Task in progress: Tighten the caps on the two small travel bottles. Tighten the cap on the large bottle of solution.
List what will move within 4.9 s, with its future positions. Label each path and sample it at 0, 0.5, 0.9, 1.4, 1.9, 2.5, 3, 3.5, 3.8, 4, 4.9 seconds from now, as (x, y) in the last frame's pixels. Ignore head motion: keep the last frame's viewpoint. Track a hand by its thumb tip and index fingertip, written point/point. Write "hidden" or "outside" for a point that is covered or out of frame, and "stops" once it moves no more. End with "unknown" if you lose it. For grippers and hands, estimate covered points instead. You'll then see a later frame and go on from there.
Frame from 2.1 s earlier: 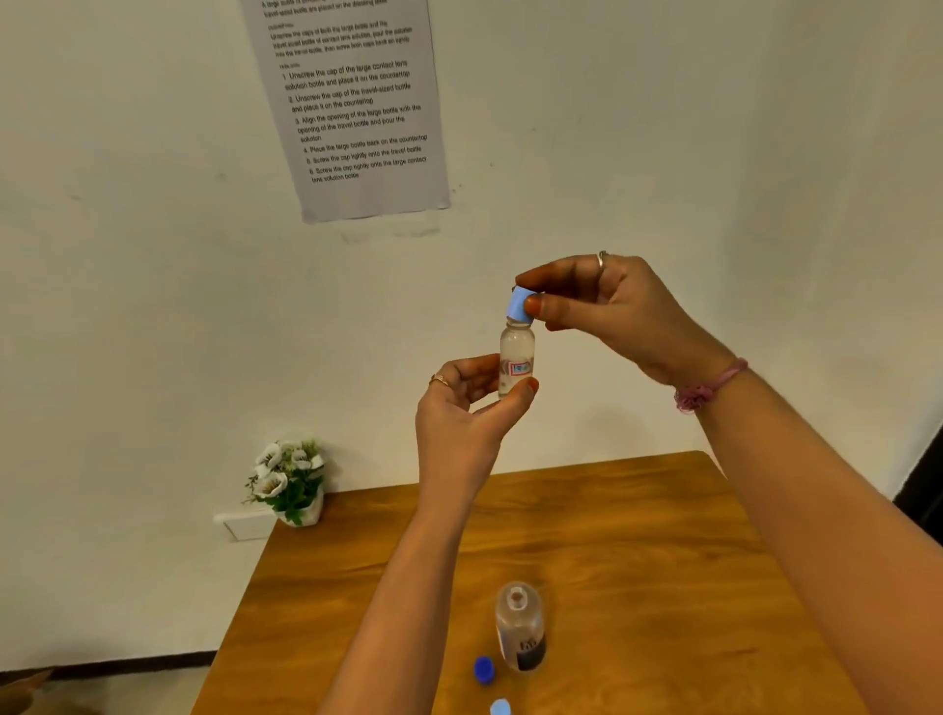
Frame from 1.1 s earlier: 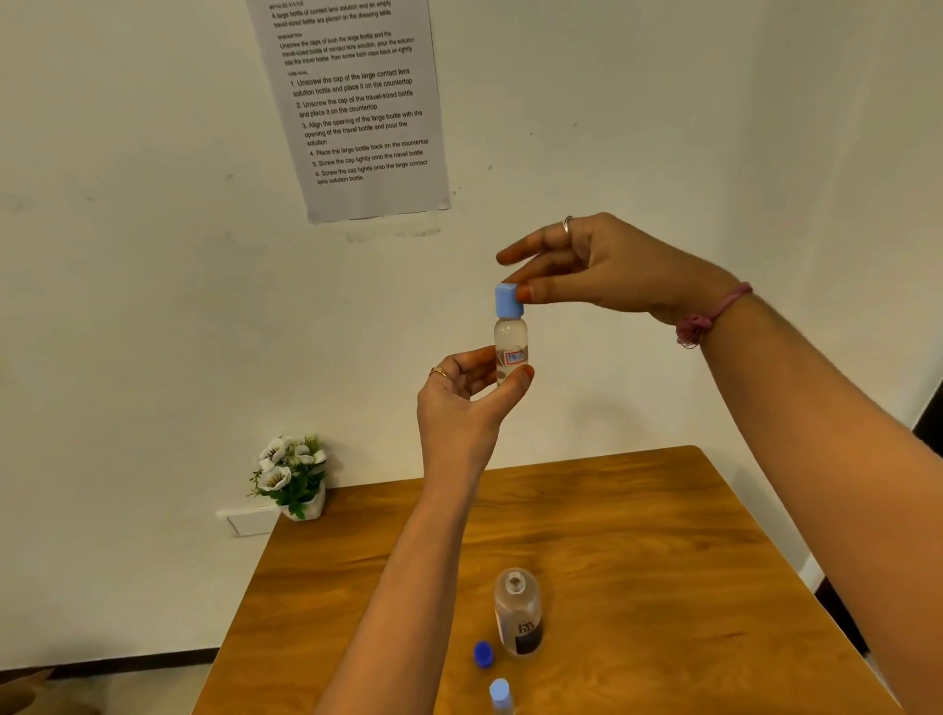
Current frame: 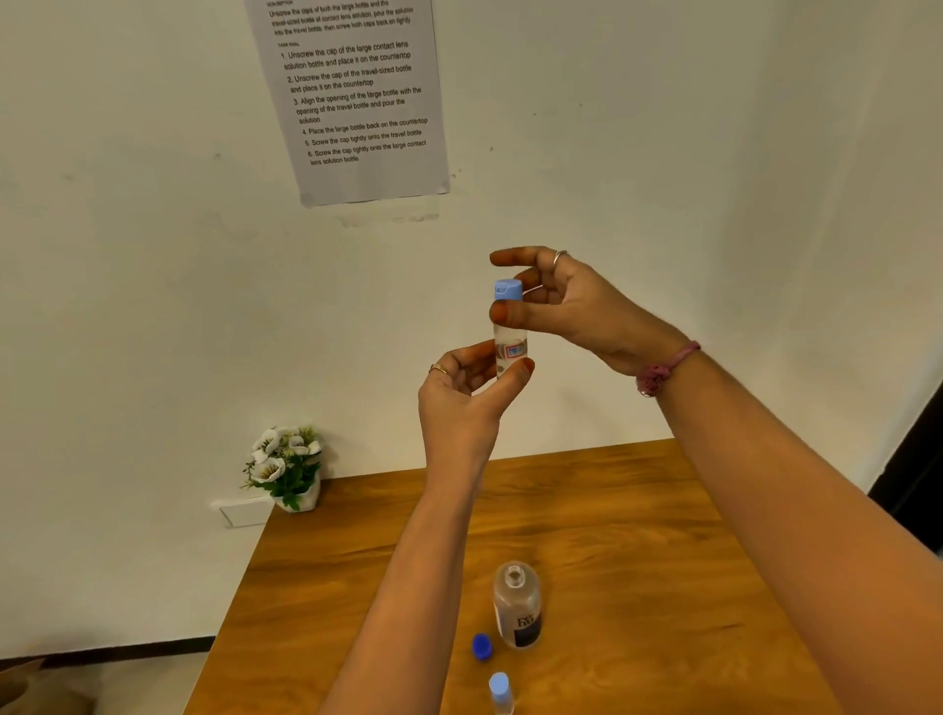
small clear travel bottle: (510, 341) (500, 345) (497, 343) (494, 347) (512, 417) (541, 635) (542, 695) stops
light blue travel bottle cap: (508, 292) (497, 302) (497, 301) (494, 308) (515, 378) (538, 610) (540, 677) stops
large clear solution bottle: (517, 604) (517, 604) (517, 604) (517, 604) (517, 604) (517, 604) (517, 604) (517, 604) (517, 604) (517, 604) (521, 553)
dark blue bottle cap: (482, 646) (482, 646) (482, 646) (482, 646) (482, 646) (482, 646) (482, 646) (482, 646) (482, 646) (479, 641) (482, 539)
left hand: (524, 362)/(493, 344) (513, 366)/(483, 346) (507, 363)/(480, 342) (504, 364)/(480, 345) (471, 513)/(447, 482) (433, 627)/(434, 609) (451, 625)/(453, 604) (455, 645)/(449, 618) (476, 660)/(458, 623) (485, 659)/(465, 616) (491, 563)/(479, 529)
right hand: (495, 308)/(492, 259) (498, 317)/(479, 283) (500, 313)/(479, 289) (490, 317)/(482, 291) (511, 388)/(501, 361) (538, 628)/(530, 593) (545, 693)/(533, 656) (561, 700)/(538, 653) (550, 640)/(549, 593) (520, 635)/(538, 569) (503, 582)/(527, 527)

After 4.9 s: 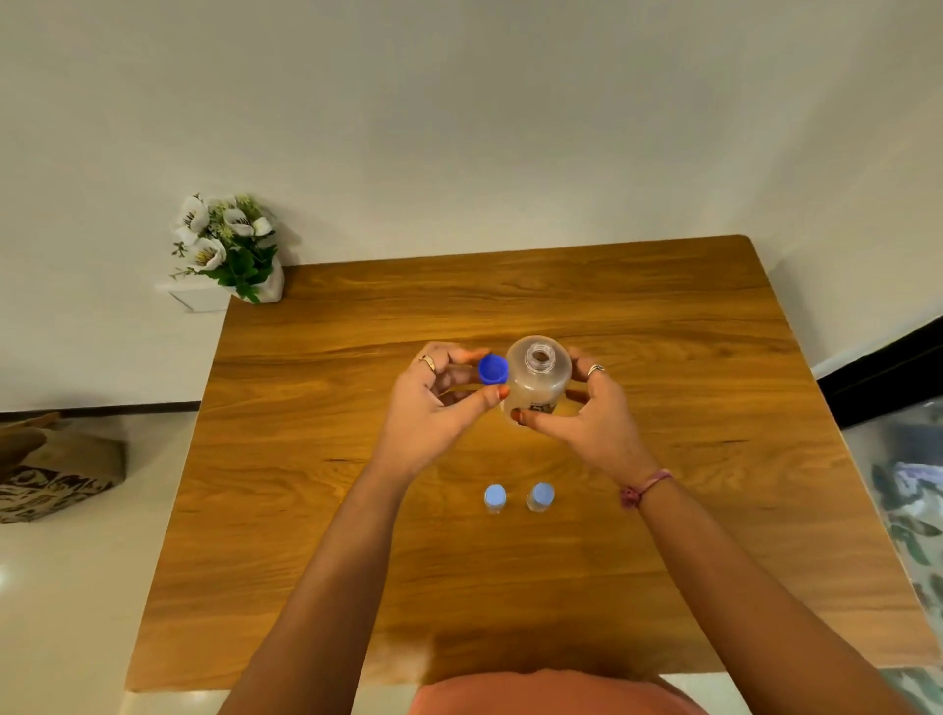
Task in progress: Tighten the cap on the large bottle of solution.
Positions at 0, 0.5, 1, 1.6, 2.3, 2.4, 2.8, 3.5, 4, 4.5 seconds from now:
large clear solution bottle: (535, 379) (555, 343) (570, 293) (561, 252) (560, 214) (567, 207) (567, 209) (570, 236) (579, 251) (596, 261)
dark blue bottle cap: (492, 369) (514, 287) (560, 160) (590, 93) (597, 14) outside (610, 1) (607, 30) (623, 49) (643, 71)
left hand: (501, 397)/(487, 354) (524, 309)/(523, 244) (548, 192)/(576, 79) (598, 40)/(612, 1) outside outside outside outside (625, 6)/outside (655, 11)/outside
right hand: (513, 413)/(544, 348) (530, 379)/(573, 288) (538, 330)/(586, 219) (531, 270)/(584, 168) (532, 225)/(564, 132) (539, 221)/(571, 134) (539, 221)/(576, 125) (542, 241)/(578, 150) (550, 256)/(593, 167) (564, 267)/(620, 181)

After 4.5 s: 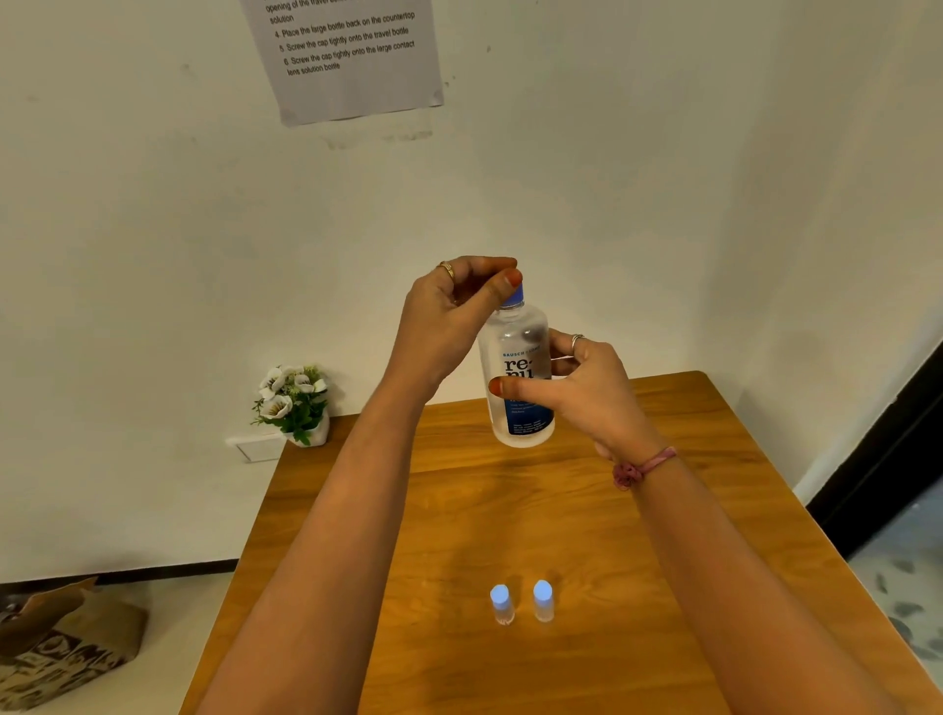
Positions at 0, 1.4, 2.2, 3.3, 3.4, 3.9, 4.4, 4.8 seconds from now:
large clear solution bottle: (517, 373) (510, 382) (509, 392) (507, 477) (507, 489) (509, 533) (511, 538) (516, 539)
dark blue bottle cap: (510, 290) (499, 306) (498, 313) (505, 433) (503, 451) (505, 510) (508, 508) (513, 509)
left hand: (512, 270)/(513, 258) (498, 292)/(502, 279) (506, 302)/(499, 288) (506, 483)/(486, 435) (506, 498)/(486, 450) (488, 524)/(486, 503) (491, 522)/(487, 503) (497, 523)/(493, 506)
right hand: (497, 376)/(524, 333) (490, 383)/(517, 338) (489, 396)/(513, 351) (536, 458)/(512, 454) (531, 464)/(511, 463) (515, 504)/(505, 497) (518, 508)/(506, 497) (523, 509)/(514, 501)

